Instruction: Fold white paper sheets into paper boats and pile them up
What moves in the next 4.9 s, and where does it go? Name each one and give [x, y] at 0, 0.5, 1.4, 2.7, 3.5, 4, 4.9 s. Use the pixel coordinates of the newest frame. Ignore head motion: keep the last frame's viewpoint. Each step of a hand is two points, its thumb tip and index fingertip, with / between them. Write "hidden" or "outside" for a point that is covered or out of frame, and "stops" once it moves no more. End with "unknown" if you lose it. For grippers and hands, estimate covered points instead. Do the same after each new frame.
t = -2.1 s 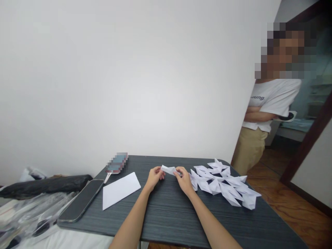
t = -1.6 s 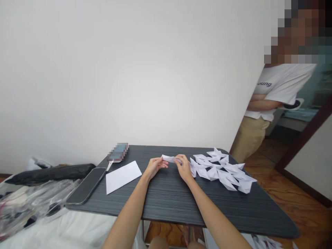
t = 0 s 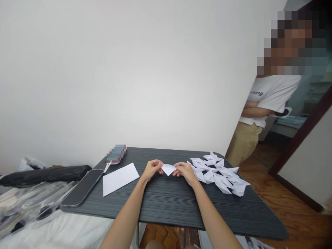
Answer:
white folded paper boat: [168, 169] [170, 163] [169, 163] [166, 170] [165, 170] [167, 169] [168, 160]
left hand: [163, 164]/[164, 165] [162, 164]/[164, 162] [162, 163]/[164, 163] [158, 172]/[160, 173] [164, 179]/[164, 176] [164, 177]/[163, 172] [166, 165]/[166, 167]
right hand: [175, 166]/[174, 166] [178, 163]/[177, 162] [177, 164]/[177, 163] [176, 171]/[172, 171] [171, 175]/[169, 176] [174, 180]/[173, 171] [168, 162]/[165, 164]

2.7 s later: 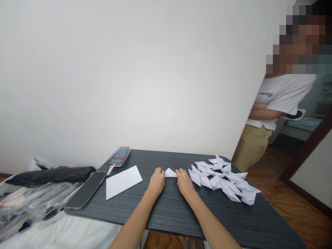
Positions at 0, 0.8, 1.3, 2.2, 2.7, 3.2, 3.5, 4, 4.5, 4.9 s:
white folded paper boat: [170, 173] [169, 173] [170, 173] [172, 163] [172, 163] [173, 166] [172, 165] [174, 170] [171, 165] [171, 164]
left hand: [161, 175]/[164, 176] [168, 183]/[168, 179] [168, 181]/[167, 175] [170, 168]/[170, 170] [172, 168]/[171, 166] [172, 166]/[173, 162] [170, 164]/[172, 161] [172, 168]/[175, 164] [167, 163]/[170, 161] [172, 167]/[170, 163]
right hand: [180, 175]/[176, 175] [175, 179]/[173, 180] [179, 185]/[178, 175] [172, 166]/[169, 167] [173, 167]/[169, 167] [174, 166]/[171, 168] [175, 164]/[173, 161] stops

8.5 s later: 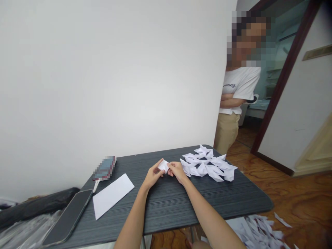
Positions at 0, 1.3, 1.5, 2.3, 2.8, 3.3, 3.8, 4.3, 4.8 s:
white folded paper boat: [164, 166] [160, 168] [161, 167] [163, 169] [163, 170] [165, 173] [163, 171] stops
left hand: [164, 170]/[164, 162] [161, 169]/[163, 165] [162, 171]/[162, 163] [160, 169]/[161, 167] [160, 167]/[161, 166] [163, 170]/[162, 169] [161, 168]/[159, 163] [160, 172]/[164, 167] [161, 169]/[162, 173]

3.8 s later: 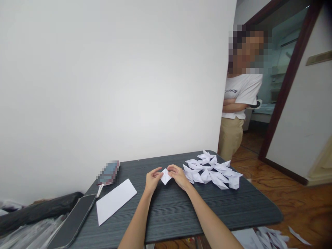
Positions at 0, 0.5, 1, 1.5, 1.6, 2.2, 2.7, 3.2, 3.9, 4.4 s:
left hand: [164, 173]/[162, 168] [163, 177]/[166, 172] [164, 174]/[165, 179] [162, 173]/[165, 172] [161, 173]/[164, 172] [165, 175]/[168, 177] [160, 173]/[164, 172] [163, 173]/[166, 183] [166, 176]/[168, 178] [165, 174]/[167, 177]
right hand: [168, 173]/[168, 169] [170, 171]/[168, 171] [168, 174]/[166, 179] [170, 173]/[166, 171] stops

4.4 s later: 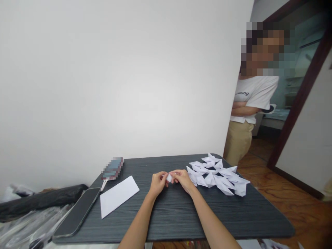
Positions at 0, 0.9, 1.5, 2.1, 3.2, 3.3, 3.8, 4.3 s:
white folded paper boat: [170, 178] [170, 177] [170, 178] [171, 171] [168, 175] [168, 174] [168, 173] [167, 176]
left hand: [168, 174]/[170, 177] [169, 174]/[171, 177] [169, 175]/[169, 179] [169, 176]/[171, 173] [166, 173]/[166, 172] [165, 173]/[166, 171] [169, 175]/[168, 169] [169, 176]/[171, 173]
right hand: [171, 173]/[168, 173] [172, 172]/[168, 174] [171, 172]/[169, 176] [171, 172]/[172, 166] [171, 173]/[167, 171] [172, 172]/[167, 169] [171, 172]/[168, 170] [169, 173]/[168, 173]

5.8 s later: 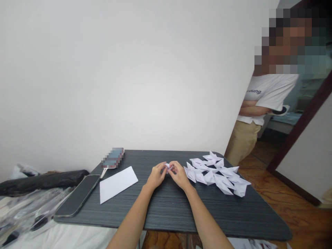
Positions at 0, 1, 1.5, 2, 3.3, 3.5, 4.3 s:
white folded paper boat: [168, 167] [169, 167] [169, 169] [168, 171] [178, 184] [201, 187] [194, 184]
left hand: [167, 169]/[170, 167] [166, 168]/[166, 166] [167, 170]/[168, 170] [167, 170]/[167, 168] [157, 177]/[158, 175] [144, 183]/[137, 174] [131, 176]/[130, 176]
right hand: [169, 170]/[169, 168] [171, 169]/[173, 168] [171, 169]/[171, 171] [170, 169]/[170, 168] [186, 183]/[182, 179] [204, 189]/[202, 181] [196, 190]/[193, 181]

